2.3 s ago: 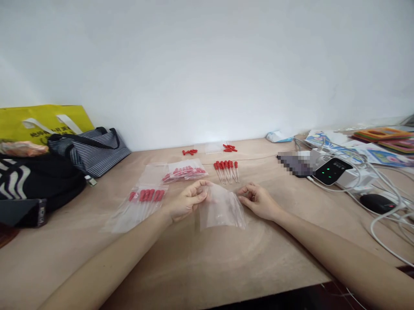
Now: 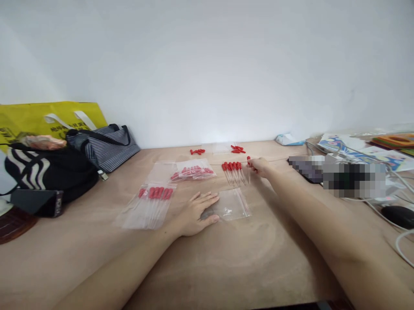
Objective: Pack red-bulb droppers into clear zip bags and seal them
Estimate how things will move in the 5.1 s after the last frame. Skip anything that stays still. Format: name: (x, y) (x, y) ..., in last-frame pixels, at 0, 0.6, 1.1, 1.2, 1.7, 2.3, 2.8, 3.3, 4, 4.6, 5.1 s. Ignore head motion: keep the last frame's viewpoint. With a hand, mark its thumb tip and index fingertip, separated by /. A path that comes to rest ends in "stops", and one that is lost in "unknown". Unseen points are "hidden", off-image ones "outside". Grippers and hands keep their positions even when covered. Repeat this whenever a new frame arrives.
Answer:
red-bulb dropper: (249, 170) (254, 184) (234, 199) (232, 199) (227, 205) stops
red-bulb dropper: (241, 173) (241, 173) (241, 173) (241, 173) (241, 173) (241, 171) (257, 186) (234, 196) (229, 201) stops
left hand: (218, 218)/(222, 198) (218, 218)/(222, 198) (218, 217)/(220, 195) (218, 217)/(219, 196) (215, 212)/(218, 198) (211, 217)/(216, 205) (212, 216)/(217, 202) (212, 216)/(215, 197) (212, 216)/(216, 197) (213, 217)/(217, 202) (213, 218)/(217, 203)
right hand: (246, 161)/(248, 163) (259, 176)/(263, 174) (240, 195)/(243, 196) (240, 195)/(240, 197) (247, 174)/(248, 177) (236, 162)/(237, 163) (269, 171)/(270, 173) (243, 193)/(245, 191) (238, 205)/(237, 200) (241, 172)/(244, 176) (233, 168)/(239, 170)

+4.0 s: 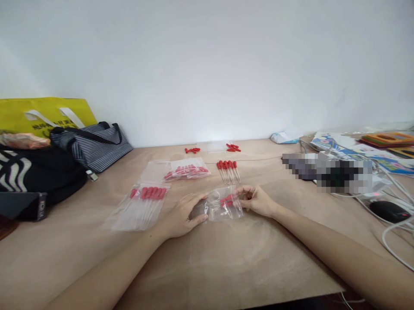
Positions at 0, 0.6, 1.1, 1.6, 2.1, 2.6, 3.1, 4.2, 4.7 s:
red-bulb dropper: (236, 171) (236, 171) (231, 167) (256, 183) (251, 182) (228, 196) (222, 197) stops
red-bulb dropper: hidden hidden hidden (237, 172) (237, 172) (237, 172) (237, 172) (240, 165) (253, 184)
right hand: (233, 204)/(231, 199) (236, 171)/(239, 174) (228, 166)/(234, 169) (254, 180)/(260, 169) (251, 178)/(256, 175) (237, 191)/(237, 186) (229, 191)/(234, 191) (234, 163)/(236, 163) (254, 180)/(258, 171)

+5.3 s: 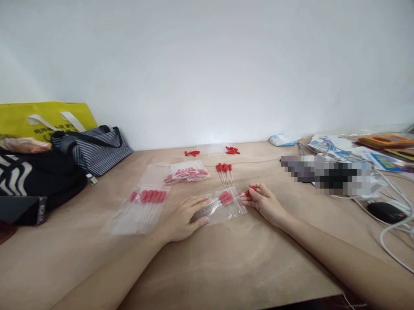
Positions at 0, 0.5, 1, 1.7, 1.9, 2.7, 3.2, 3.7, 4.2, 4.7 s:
red-bulb dropper: (243, 194) (226, 211) (223, 212) (223, 212) (223, 212) (223, 212) (223, 212) (223, 212) hidden hidden
red-bulb dropper: (231, 174) (231, 174) (231, 174) (228, 170) (239, 168) (254, 191) (238, 199) (226, 205) (223, 206) hidden
right hand: (249, 188)/(251, 187) (238, 211)/(236, 205) (237, 193)/(241, 193) (224, 168)/(232, 172) (236, 162)/(241, 168) (253, 186)/(260, 183) (250, 191)/(249, 191) (236, 201)/(240, 204) (231, 203)/(238, 209) (239, 200)/(242, 193)

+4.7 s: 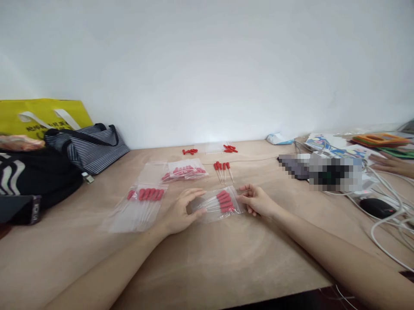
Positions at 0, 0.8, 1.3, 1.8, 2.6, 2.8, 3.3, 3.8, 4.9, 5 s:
clear zip bag: (215, 204) (198, 207) (151, 207) stops
clear zip bag: hidden hidden (153, 171) (175, 187) (219, 217) (221, 215) (221, 214) (221, 211) stops
red-bulb dropper: (230, 172) (230, 172) (230, 172) (230, 172) (230, 172) (230, 172) (230, 172) (230, 172) (238, 169) (241, 167)
left hand: (206, 210)/(207, 194) (210, 197)/(203, 193) (151, 182)/(137, 178) unknown
right hand: (236, 197)/(239, 191) (233, 202)/(233, 198) (234, 202)/(233, 198) (233, 203)/(233, 199) (235, 197)/(236, 198) (235, 200)/(236, 200) (239, 225)/(237, 214) (245, 236)/(231, 221) (234, 167)/(235, 160) (239, 168)/(241, 159)

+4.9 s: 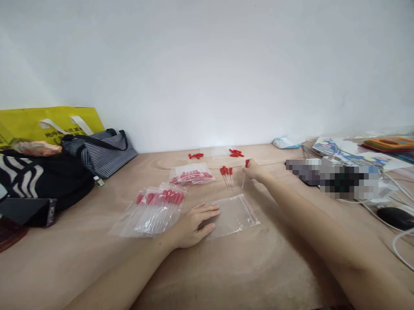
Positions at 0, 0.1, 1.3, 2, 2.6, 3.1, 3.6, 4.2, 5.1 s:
red-bulb dropper: (245, 173) (249, 172) (238, 206) (230, 211) stops
red-bulb dropper: (232, 177) (232, 177) (232, 177) (232, 177) (237, 172) (262, 189) (244, 196) (234, 204) (227, 206)
left hand: (214, 226)/(223, 213) (214, 226)/(222, 214) (214, 227)/(219, 211) (213, 223)/(217, 211) (211, 229)/(216, 213) (214, 233)/(217, 213) (215, 232)/(215, 207) (215, 232)/(216, 207) (215, 233)/(218, 210)
right hand: (241, 171)/(242, 164) (247, 172)/(247, 163) (249, 202)/(250, 198) (239, 173)/(240, 175) (240, 161)/(241, 164) (271, 176)/(270, 177) (256, 190)/(258, 187) (247, 201)/(246, 199) (236, 178)/(241, 182)

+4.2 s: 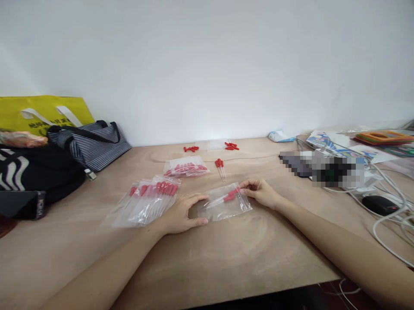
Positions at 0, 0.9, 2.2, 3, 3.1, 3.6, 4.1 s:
red-bulb dropper: (223, 169) (223, 169) (250, 183) (234, 198) (229, 203) (223, 203) (223, 203)
red-bulb dropper: (221, 168) (221, 168) (239, 171) (258, 180) (260, 181) (262, 191) (259, 193)
right hand: (240, 192)/(239, 190) (230, 171)/(234, 174) (250, 178)/(254, 168) (237, 200)/(242, 201) (235, 202)/(241, 207) (273, 197)/(270, 188) (268, 197)/(269, 196)

